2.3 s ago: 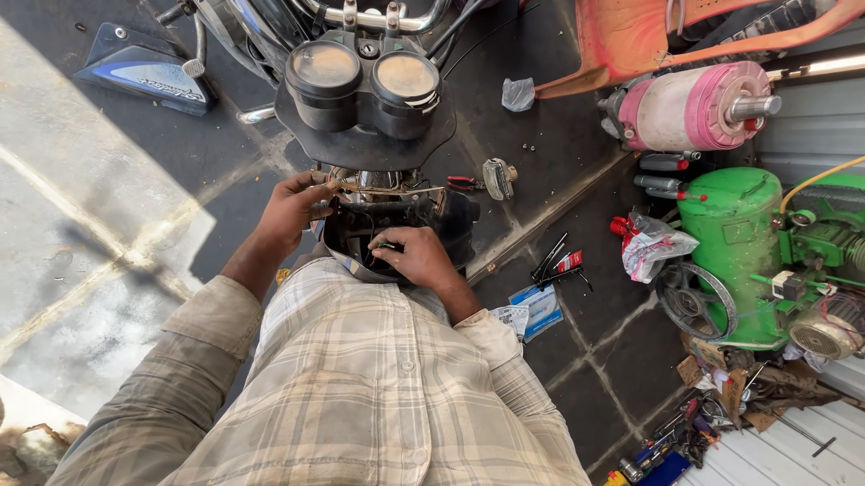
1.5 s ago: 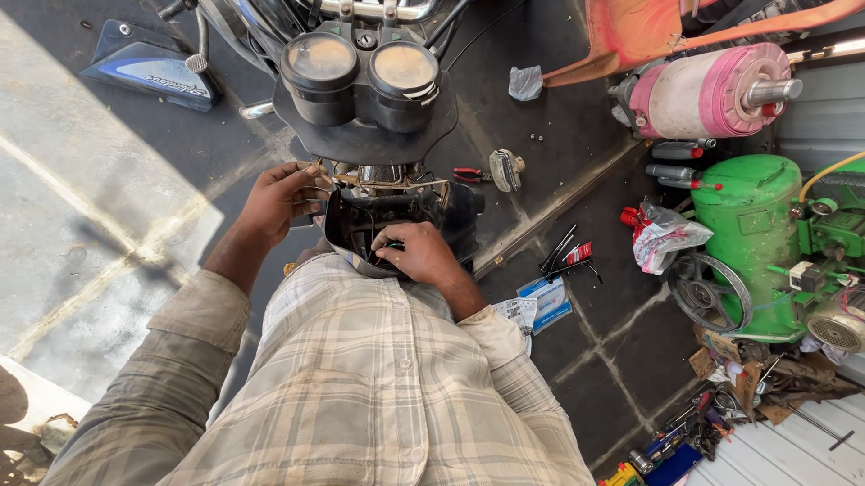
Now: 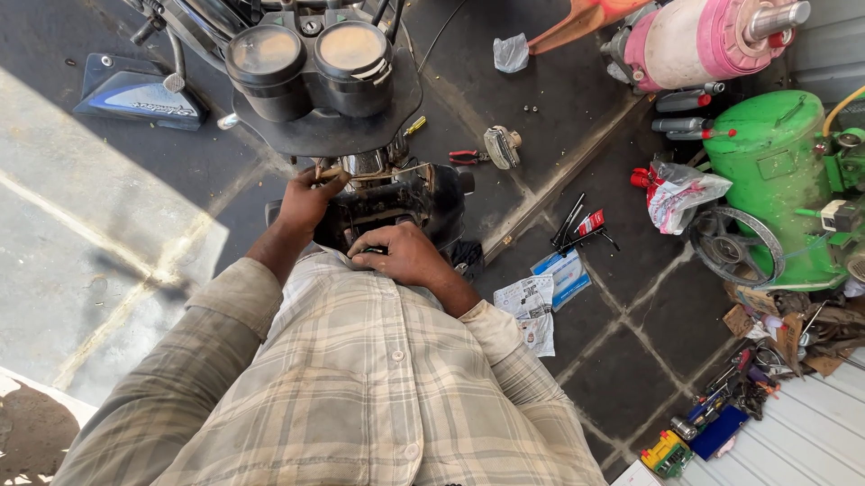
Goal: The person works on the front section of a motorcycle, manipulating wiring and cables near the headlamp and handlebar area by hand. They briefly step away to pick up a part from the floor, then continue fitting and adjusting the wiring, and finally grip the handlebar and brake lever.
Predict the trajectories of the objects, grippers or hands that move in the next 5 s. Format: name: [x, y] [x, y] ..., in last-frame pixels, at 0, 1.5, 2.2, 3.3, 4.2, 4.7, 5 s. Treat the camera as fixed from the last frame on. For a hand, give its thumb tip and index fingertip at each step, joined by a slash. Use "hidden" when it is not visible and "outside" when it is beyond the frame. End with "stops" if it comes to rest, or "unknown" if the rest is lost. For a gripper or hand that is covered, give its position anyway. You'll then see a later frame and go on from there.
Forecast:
green and black wire lead: hidden hidden [372, 246] [387, 212] [383, 218] [394, 208] [397, 209]
orange and brown wiring bundle: [326, 173] [387, 176] [323, 191] [341, 194] stops
black headlamp cowl: [377, 224] [380, 237] [360, 240] stops
left hand: [342, 178]/[340, 175] [403, 181]/[401, 177] [323, 179]/[327, 190] [332, 198]/[341, 193] stops
right hand: [355, 266]/[351, 256] [359, 272]/[357, 262] [360, 260]/[363, 249] [374, 218]/[371, 214] [369, 223]/[371, 219] [389, 212]/[378, 203] [384, 212]/[378, 207]

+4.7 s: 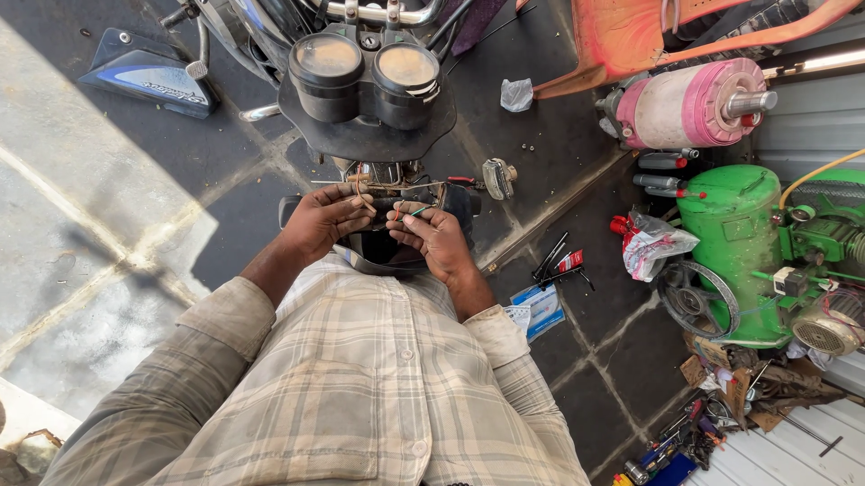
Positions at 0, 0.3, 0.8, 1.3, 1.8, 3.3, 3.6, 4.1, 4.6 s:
green and black wire lead: [412, 213] [415, 215] [406, 218] [404, 217] [412, 216] [415, 216] [418, 220] [417, 231] [413, 225]
orange and brown wiring bundle: [361, 193] [362, 194] [364, 195] [363, 196] [369, 193] [379, 194] [382, 195] [358, 189] [367, 188]
left hand: [355, 197]/[364, 192] [357, 198]/[365, 194] [358, 199]/[366, 193] [361, 202]/[367, 190] [371, 200]/[375, 198] [375, 196]/[381, 197] [378, 195]/[383, 196] [340, 167]/[342, 172] [348, 176]/[362, 179]
right hand: [407, 217]/[397, 207] [402, 216]/[397, 210] [384, 224]/[388, 221] [385, 219]/[386, 218] [392, 215]/[394, 218] [396, 213]/[394, 216] [399, 213]/[399, 215] [397, 219]/[402, 223] [392, 215]/[395, 216]

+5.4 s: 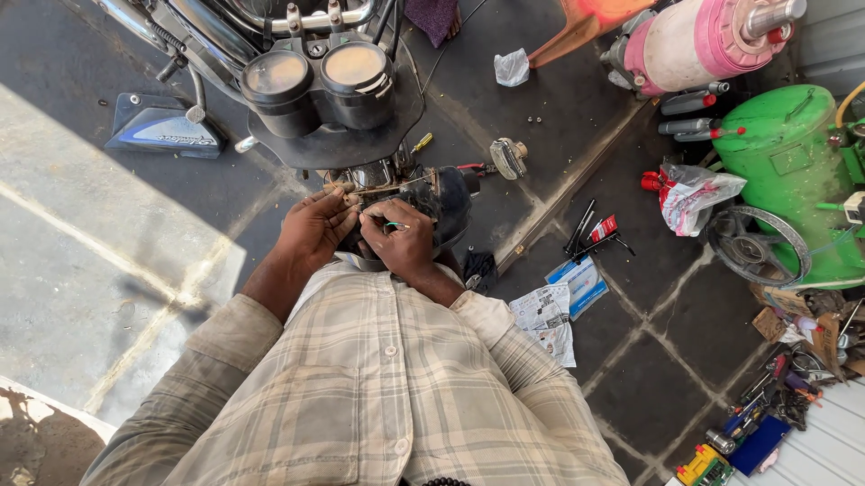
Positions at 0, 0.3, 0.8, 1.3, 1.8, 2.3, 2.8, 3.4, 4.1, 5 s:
left hand: [334, 190]/[344, 189] [336, 191]/[347, 185] [338, 191]/[348, 187] [345, 194]/[354, 189] [350, 193]/[358, 190] [352, 193]/[363, 198] [357, 192]/[365, 199] [344, 191]/[350, 206] [353, 198]/[357, 207] [346, 204]/[355, 204]

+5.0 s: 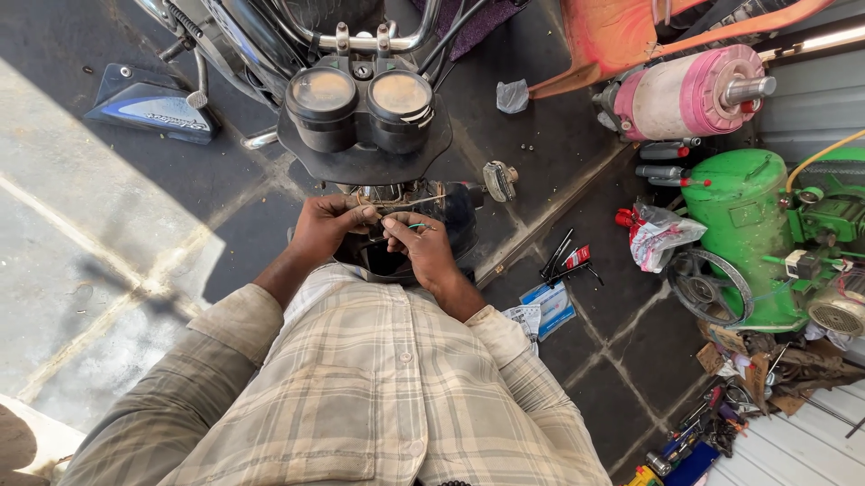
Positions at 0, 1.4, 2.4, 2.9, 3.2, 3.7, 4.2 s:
green and black wire lead: [411, 225] [404, 221] [369, 243] [359, 249] [363, 250] [382, 238] [387, 242]
orange and brown wiring bundle: [369, 207] [370, 204] [351, 212] [344, 219] [343, 218] [353, 215] [353, 215]
left hand: [367, 209]/[373, 209] [362, 199]/[367, 208] [345, 210]/[350, 210] [344, 193]/[351, 201] [357, 201]/[360, 204] [366, 222]/[373, 218] [361, 222]/[368, 215]
right hand: [389, 222]/[384, 221] [382, 219]/[381, 216] [364, 252]/[361, 225] [373, 250]/[368, 241] [370, 253]/[372, 245] [393, 222]/[387, 216] [399, 224]/[395, 214]

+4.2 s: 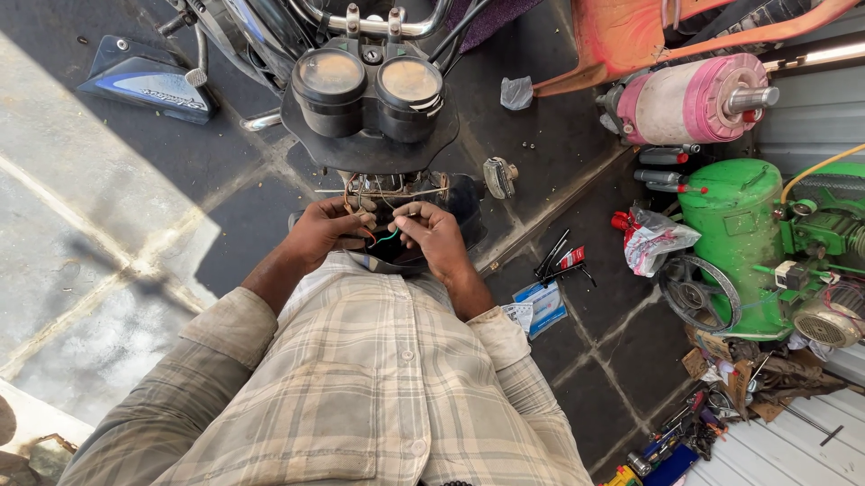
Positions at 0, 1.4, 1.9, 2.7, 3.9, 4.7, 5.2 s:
orange and brown wiring bundle: [354, 208] [363, 204] [372, 204] [371, 199] [365, 192] [372, 198] [367, 205]
left hand: [362, 215]/[369, 208] [378, 211]/[379, 213] [365, 193]/[374, 206] [380, 204]/[383, 201] [352, 177]/[362, 183] [365, 187]/[371, 196] [378, 214]/[381, 209]

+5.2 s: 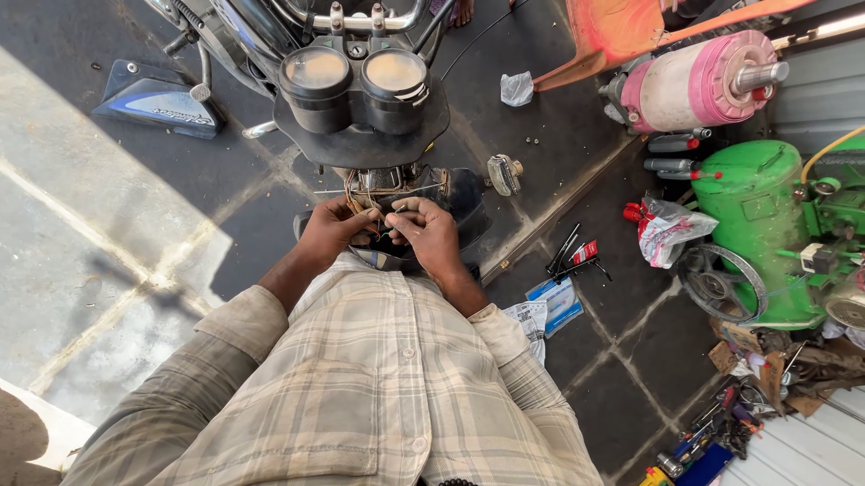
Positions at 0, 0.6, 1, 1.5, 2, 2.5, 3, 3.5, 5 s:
right hand: [392, 216]/[390, 205] [403, 209]/[395, 203] [403, 214]/[395, 208] [391, 221]/[390, 220] [386, 225]/[390, 219] [387, 224]/[384, 216] [389, 218]/[393, 220] [392, 218]/[397, 221] [419, 199]/[417, 201]

